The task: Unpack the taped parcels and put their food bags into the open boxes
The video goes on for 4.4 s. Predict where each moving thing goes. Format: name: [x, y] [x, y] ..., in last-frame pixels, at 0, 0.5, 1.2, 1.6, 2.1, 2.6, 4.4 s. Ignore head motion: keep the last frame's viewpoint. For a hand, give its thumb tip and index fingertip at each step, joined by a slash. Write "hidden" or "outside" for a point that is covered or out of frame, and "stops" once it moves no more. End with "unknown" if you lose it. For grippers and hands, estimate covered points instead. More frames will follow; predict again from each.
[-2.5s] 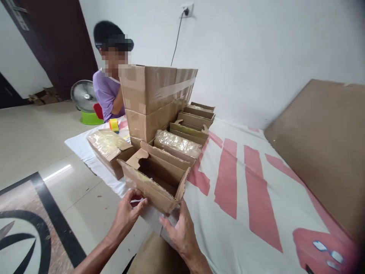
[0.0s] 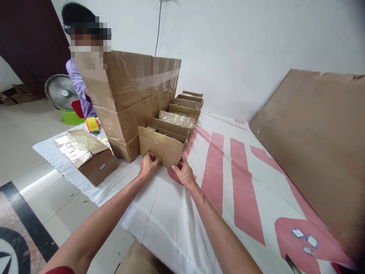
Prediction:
taped cardboard parcel with notched flap: [86, 155] [86, 155] [142, 187] [196, 218] [210, 226] [208, 225] [211, 228]
green utility knife: [294, 266] [294, 266] [294, 266] [294, 266] outside [223, 221] [311, 271]
left hand: [160, 159]/[155, 158] [52, 147]/[43, 139] [105, 185]/[109, 175] [176, 234]/[164, 206] [177, 196]/[178, 185] [170, 193]/[176, 184] [173, 196]/[172, 186]
right hand: [173, 165]/[175, 157] [138, 180]/[137, 172] [175, 193]/[175, 172] [260, 252]/[235, 229] outside [229, 232]/[211, 214] outside/[302, 263]

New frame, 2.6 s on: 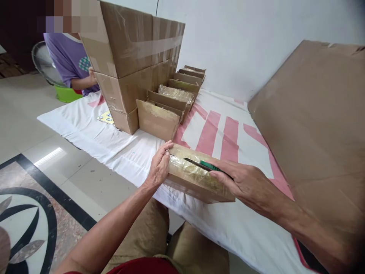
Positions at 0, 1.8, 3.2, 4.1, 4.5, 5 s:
taped cardboard parcel with notched flap: [197, 174] [202, 178] [203, 180] [228, 182] stops
green utility knife: [208, 167] [262, 200] hidden [267, 228] stops
white Su-per Meal food bag: hidden hidden [189, 177] [244, 209] [186, 219] [84, 145]
left hand: [169, 151]/[174, 146] [171, 152]/[171, 148] [154, 183]/[165, 186] [196, 209]/[211, 197] [143, 210]/[164, 170] [74, 167]/[77, 147]
right hand: [210, 170]/[200, 163] [272, 204]/[262, 200] [195, 183]/[199, 186] [261, 179]/[249, 187] [274, 240]/[227, 173] [154, 190]/[151, 166]

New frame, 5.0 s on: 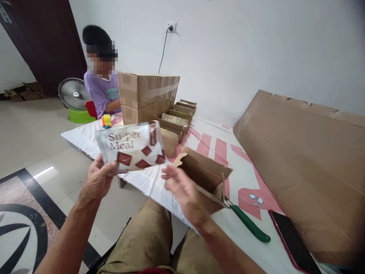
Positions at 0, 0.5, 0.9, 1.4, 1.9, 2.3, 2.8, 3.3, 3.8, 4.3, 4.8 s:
taped cardboard parcel with notched flap: [202, 179] [202, 179] [202, 179] [202, 179] [202, 179] [202, 179] [202, 179] [195, 168] [155, 149] stops
white Su-per Meal food bag: [132, 147] [144, 157] [170, 115] [160, 147] [161, 145] [161, 146] [161, 146] [161, 146] hidden hidden hidden
left hand: [121, 162]/[117, 152] [132, 165]/[130, 158] [146, 125]/[143, 114] [150, 152]/[148, 147] [151, 151]/[150, 148] [156, 158]/[152, 147] [183, 187]/[182, 168] [172, 164]/[166, 156] [135, 148]/[132, 145] [139, 142]/[136, 143] [152, 167]/[141, 160]
right hand: [168, 178]/[164, 166] [166, 183]/[172, 167] [173, 135]/[178, 129] [164, 156]/[167, 156] [166, 154]/[168, 154] [158, 173]/[162, 162] [261, 228]/[274, 214] [205, 193]/[211, 182] [164, 170]/[173, 157] [164, 169]/[174, 157] [159, 174]/[173, 160]

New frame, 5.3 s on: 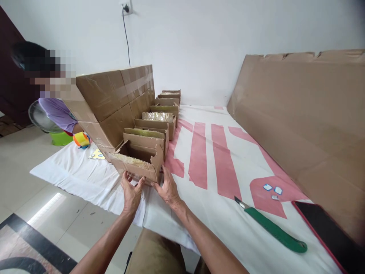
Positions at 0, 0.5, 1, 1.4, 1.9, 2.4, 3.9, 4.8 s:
taped cardboard parcel with notched flap: [138, 158] [140, 151] [143, 157] [143, 157] [143, 157] [143, 157] [138, 156] [134, 159]
cardboard parcel with yellowish tape: hidden hidden [85, 174] [85, 174] [93, 170] [77, 198] [180, 212] [169, 209]
left hand: [143, 175]/[127, 170] [147, 164]/[132, 160] [128, 223]/[121, 203] [66, 184]/[48, 178] [72, 164]/[68, 163] [51, 200]/[44, 195] [142, 174]/[131, 169] [147, 212]/[142, 187]
right hand: [153, 181]/[160, 164] [154, 170]/[161, 155] [168, 189]/[169, 181] [155, 200]/[152, 190] [123, 193]/[123, 175] [96, 238]/[104, 203] unknown

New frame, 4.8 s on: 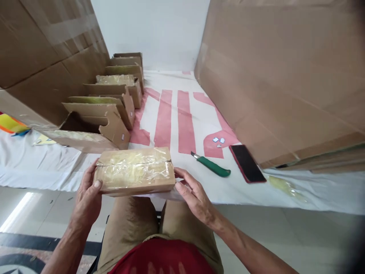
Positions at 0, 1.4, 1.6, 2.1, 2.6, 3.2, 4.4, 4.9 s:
green utility knife: [212, 165] [207, 162] [211, 162] [210, 167] [199, 160] [152, 160] [149, 157] [158, 158]
cardboard parcel with yellowish tape: [136, 171] [155, 167] [156, 167] [164, 165] stops
left hand: [101, 176]/[100, 158] [126, 169]/[120, 154] [127, 168]/[120, 155] [115, 161]/[117, 150] [121, 158]/[126, 148] [127, 163]/[127, 151] [126, 168]/[127, 152] [126, 169]/[127, 152]
right hand: [177, 181]/[169, 168] [214, 170]/[208, 161] [217, 168]/[211, 161] [211, 169]/[208, 164] [199, 164]/[198, 159] [162, 158]/[156, 153] [162, 155]/[161, 154] [171, 156]/[166, 153]

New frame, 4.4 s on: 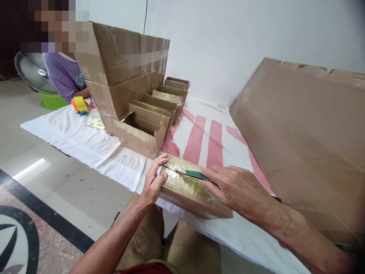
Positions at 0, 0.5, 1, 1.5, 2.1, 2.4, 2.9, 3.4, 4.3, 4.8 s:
green utility knife: [197, 175] [203, 179] [215, 184] [233, 190] [255, 202] [301, 213] [239, 204] [241, 204] [249, 204] hidden
cardboard parcel with yellowish tape: [193, 188] [194, 188] [194, 188] [194, 188] [195, 190] [195, 189] [197, 190] [199, 192] [204, 196] [201, 191]
left hand: [164, 175]/[168, 161] [164, 176]/[168, 162] [163, 177]/[168, 162] [164, 176]/[168, 163] [165, 176]/[169, 163] [165, 176]/[169, 163] [166, 174]/[162, 164] [171, 183]/[163, 172] [179, 193]/[188, 196] [179, 198]/[190, 200]
right hand: [205, 178]/[203, 176] [213, 182]/[207, 177] [224, 186]/[220, 185] [241, 192]/[233, 190] [261, 202]/[251, 201] [295, 215]/[284, 209] [241, 209]/[239, 202] [236, 211]/[236, 204] [238, 219]/[226, 215] [214, 184]/[208, 176]

